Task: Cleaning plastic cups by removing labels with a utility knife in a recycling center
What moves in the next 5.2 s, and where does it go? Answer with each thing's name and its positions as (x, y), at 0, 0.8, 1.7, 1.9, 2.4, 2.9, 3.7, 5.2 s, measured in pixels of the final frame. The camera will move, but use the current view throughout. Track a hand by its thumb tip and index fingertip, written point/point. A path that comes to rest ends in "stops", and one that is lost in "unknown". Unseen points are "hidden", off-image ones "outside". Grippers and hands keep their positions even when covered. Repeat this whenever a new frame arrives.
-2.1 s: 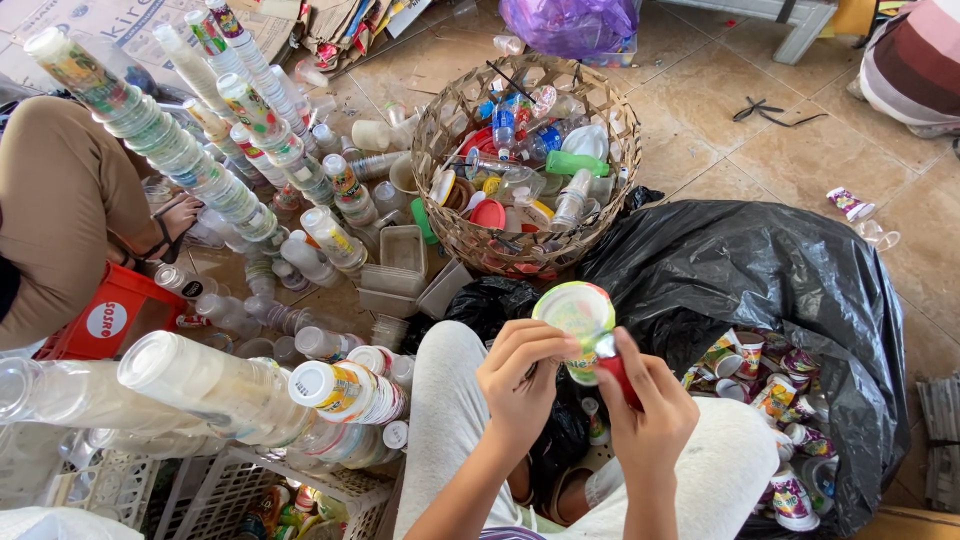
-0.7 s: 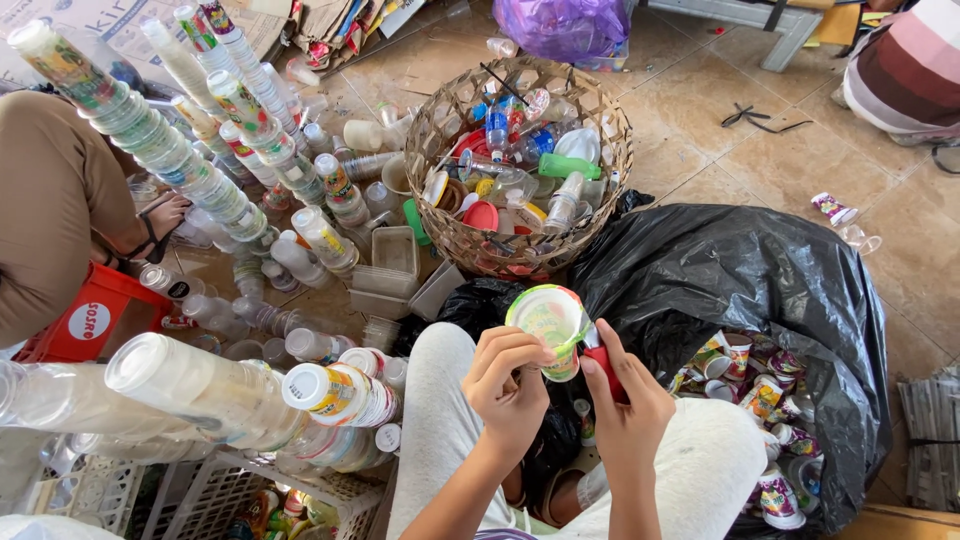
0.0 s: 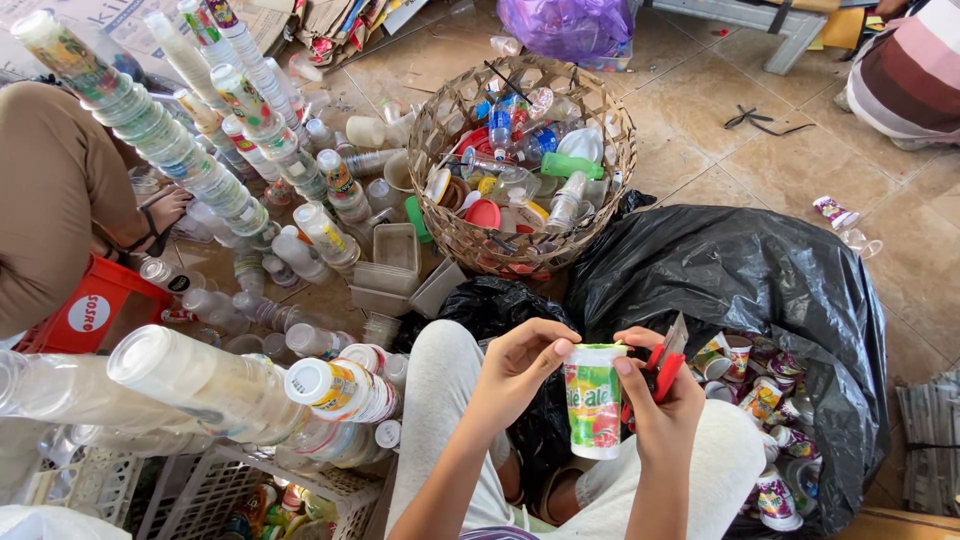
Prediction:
white plastic cup with green fruit label: (594, 399) (581, 370) (537, 329) (523, 346) (493, 346) (508, 368) (506, 392) (478, 396)
red utility knife: (666, 361) (654, 412) (634, 374) (618, 377) (589, 392) (598, 401) (606, 412) (591, 420)
left hand: (568, 350)/(573, 342) (565, 342)/(566, 336) (559, 352)/(528, 298) (570, 367)/(520, 308) (532, 341)/(500, 310) (557, 366)/(504, 325) (548, 379)/(499, 348) (514, 404)/(452, 342)
right hand: (619, 364)/(629, 344) (600, 396)/(631, 383) (584, 369)/(604, 356) (570, 385)/(586, 359) (560, 401)/(572, 360) (576, 406)/(587, 365) (577, 419)/(587, 374) (550, 432)/(574, 374)

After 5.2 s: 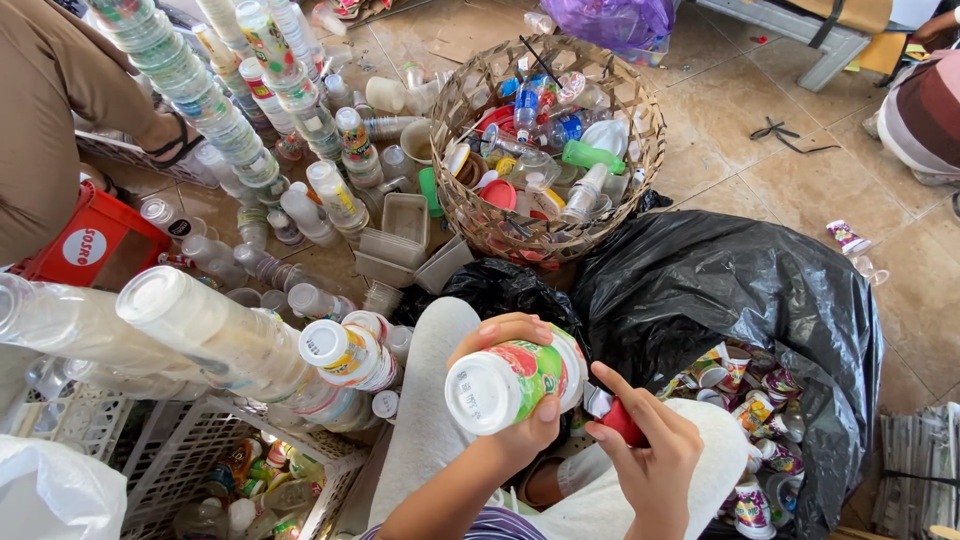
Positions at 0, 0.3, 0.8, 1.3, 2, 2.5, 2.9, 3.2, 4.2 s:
white plastic cup with green fruit label: (519, 381) (528, 379) (520, 358) (532, 374) (547, 383) (567, 398) (570, 395) (582, 391) (603, 407)
red utility knife: (617, 417) (617, 416) (609, 406) (623, 410) (637, 415) (645, 413) (650, 418) (655, 415) (652, 407)
left hand: (555, 392)/(497, 324) (573, 394)/(538, 327) (554, 366)/(504, 308) (569, 387)/(527, 323) (583, 400)/(533, 331) (609, 432)/(557, 341) (602, 431)/(565, 324) (610, 435)/(543, 286) (610, 462)/(608, 303)
right hand: (574, 425)/(603, 370) (577, 424)/(604, 371) (573, 410)/(602, 362) (586, 416)/(613, 368) (602, 420)/(622, 374) (613, 418)/(632, 372) (623, 424)/(636, 378) (632, 420)/(642, 376) (650, 417)/(634, 396)

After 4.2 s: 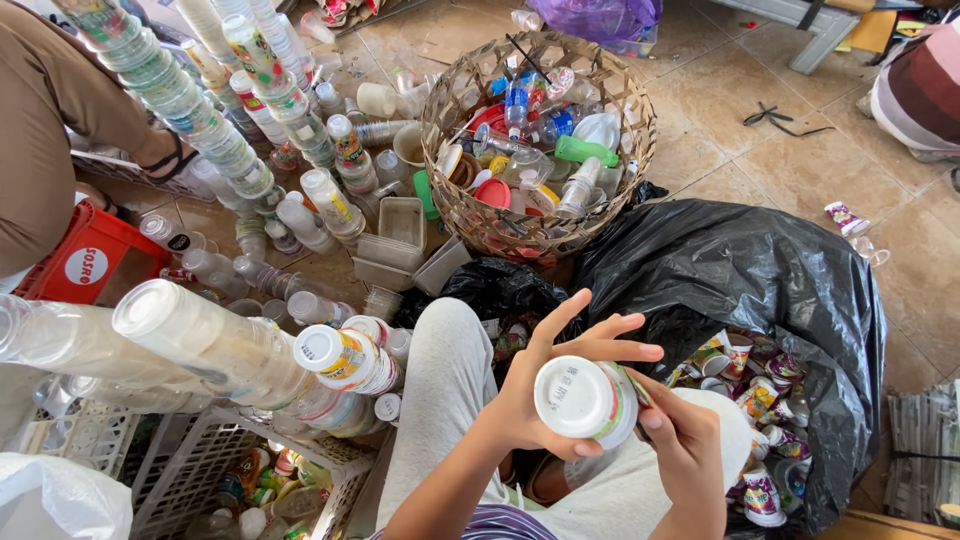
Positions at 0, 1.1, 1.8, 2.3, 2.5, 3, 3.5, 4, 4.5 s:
white plastic cup with green fruit label: (588, 402) (531, 332) (532, 344) (543, 337) (547, 343) (534, 345) stops
red utility knife: (645, 401) (603, 390) (613, 393) (618, 392) (621, 392) (617, 402) (622, 402) (623, 405) (621, 391)
left hand: (596, 457)/(590, 298) (482, 335)/(527, 287) (494, 339)/(538, 311) (583, 363)/(553, 295) (577, 366)/(564, 308) (562, 381)/(544, 314) (576, 389)/(545, 314) stops
right hand: (643, 410)/(627, 390) (576, 388)/(601, 351) (591, 392)/(604, 357) (598, 391)/(612, 356) (598, 391)/(614, 356) (594, 407)/(605, 368) (593, 402)/(611, 366) (591, 409)/(610, 365) (591, 392)/(611, 352)

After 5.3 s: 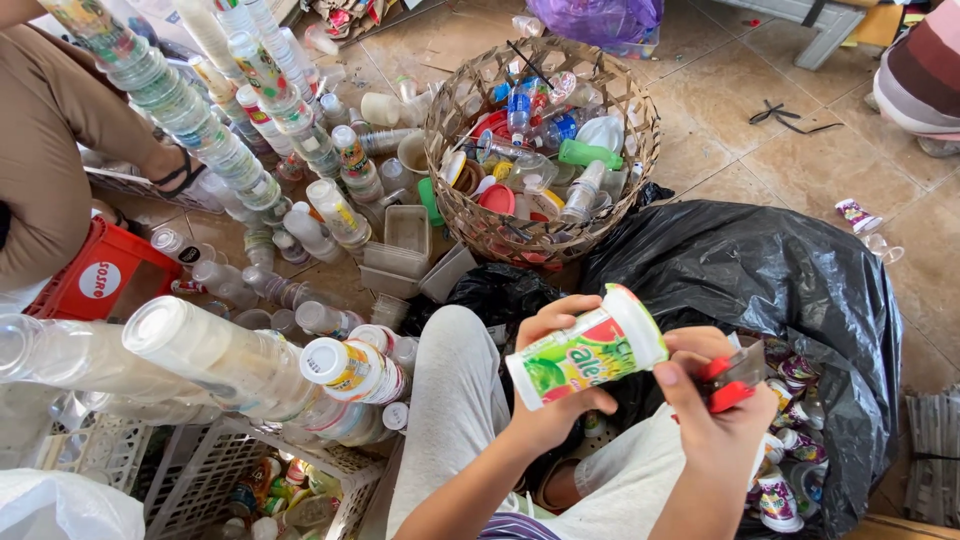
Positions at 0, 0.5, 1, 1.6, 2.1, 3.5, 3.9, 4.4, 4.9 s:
white plastic cup with green fruit label: (585, 354) (613, 363) (607, 362) (608, 355) (617, 356) (582, 356) (578, 335) (551, 312) (555, 321)
red utility knife: (727, 382) (755, 359) (736, 357) (746, 357) (731, 340) (718, 362) (707, 398) (663, 379) (673, 357)
left hand: (615, 413)/(571, 324) (620, 413)/(590, 333) (615, 413)/(586, 331) (611, 403)/(585, 326) (633, 403)/(595, 329) (652, 418)/(575, 292) (611, 408)/(601, 316) (586, 386)/(576, 294) (589, 390)/(581, 307)
right hand: (661, 368)/(674, 343) (701, 349)/(693, 324) (676, 348)/(675, 332) (689, 341)/(691, 333) (670, 339)/(688, 318) (657, 343)/(659, 348) (654, 352)/(663, 359) (616, 340)/(626, 344) (643, 315)/(645, 324)

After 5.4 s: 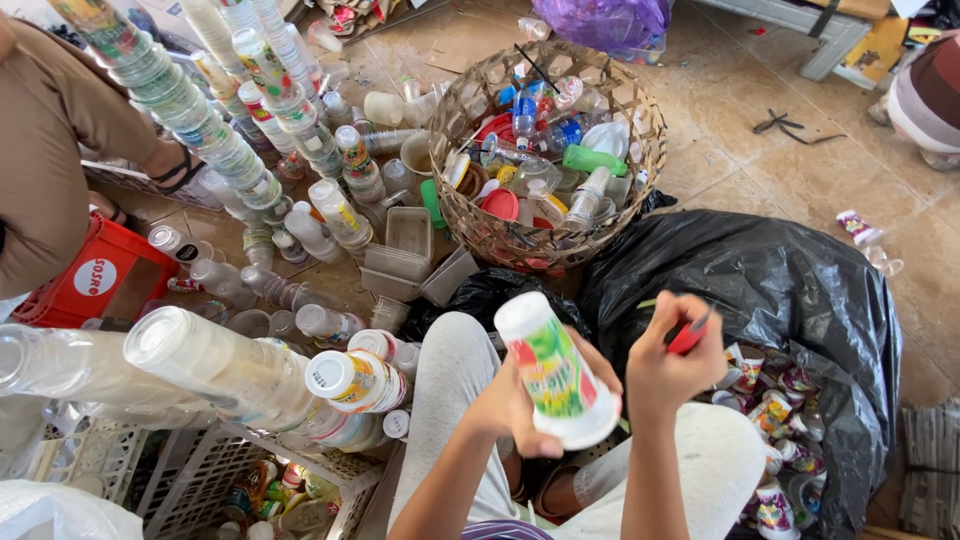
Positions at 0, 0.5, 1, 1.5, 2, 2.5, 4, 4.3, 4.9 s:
white plastic cup with green fruit label: (552, 369) (535, 309) (534, 310) (533, 308) (515, 327) (540, 351) (560, 352) (567, 361) (567, 369)
red utility knife: (687, 334) (597, 300) (605, 320) (616, 346) (630, 381) (625, 397) (636, 393) (643, 401) (646, 405)
left hand: (568, 446)/(594, 353) (554, 381)/(519, 280) (579, 378)/(515, 267) (588, 370)/(520, 259) (575, 376)/(485, 268) (597, 403)/(560, 312) (608, 403)/(564, 298) (613, 417)/(591, 323) (608, 427)/(595, 336)
right hand: (667, 300)/(669, 313) (576, 312)/(583, 304) (541, 319)/(545, 301) (568, 309)/(558, 297) (612, 381)/(614, 329) (598, 409)/(637, 352) (619, 398)/(634, 348) (628, 407)/(640, 357) (637, 414)/(643, 362)

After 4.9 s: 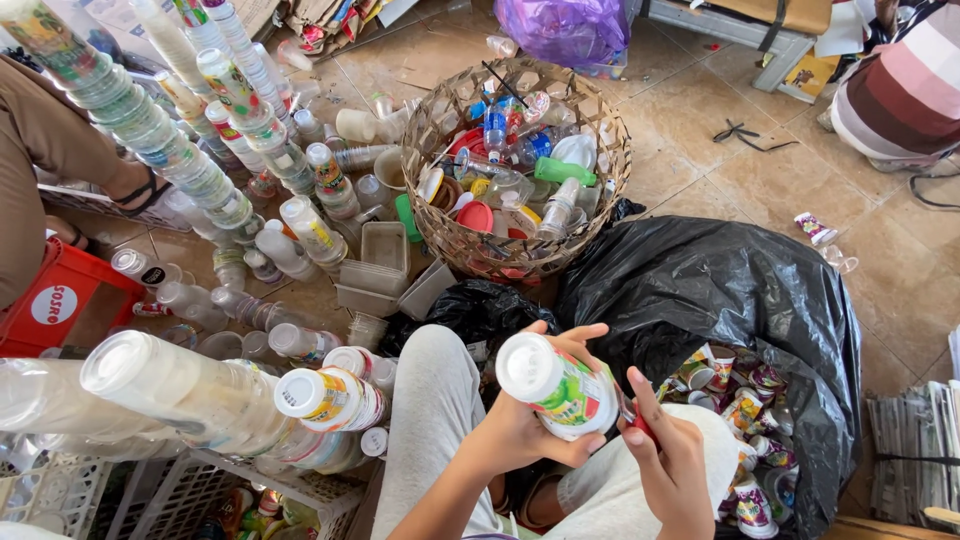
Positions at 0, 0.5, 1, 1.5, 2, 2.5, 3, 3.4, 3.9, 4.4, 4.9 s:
white plastic cup with green fruit label: (557, 386) (567, 399) (577, 408) (563, 415) (544, 374) (532, 345) (539, 370) (536, 374) (534, 377) (541, 367) (534, 353)
red utility knife: (633, 418) (641, 428) (648, 428) (634, 433) (623, 414) (606, 416) (610, 419) (607, 421) (608, 425) (606, 420) (606, 430)
left hand: (598, 444)/(583, 352) (598, 463)/(593, 363) (597, 480)/(586, 350) (601, 495)/(562, 341) (584, 420)/(528, 332) (574, 397)/(522, 317) (576, 399)/(538, 328) (569, 407)/(535, 324) (571, 414)/(538, 328) (571, 409)/(550, 324) (548, 390)/(544, 312)
right hand: (624, 428)/(628, 375) (636, 438)/(632, 384) (643, 437)/(633, 386) (624, 444)/(624, 388) (606, 418)/(626, 366) (586, 420)/(610, 369) (594, 424)/(621, 370) (594, 431)/(606, 381) (604, 436)/(619, 377) (602, 430)/(604, 375) (594, 439)/(617, 371)

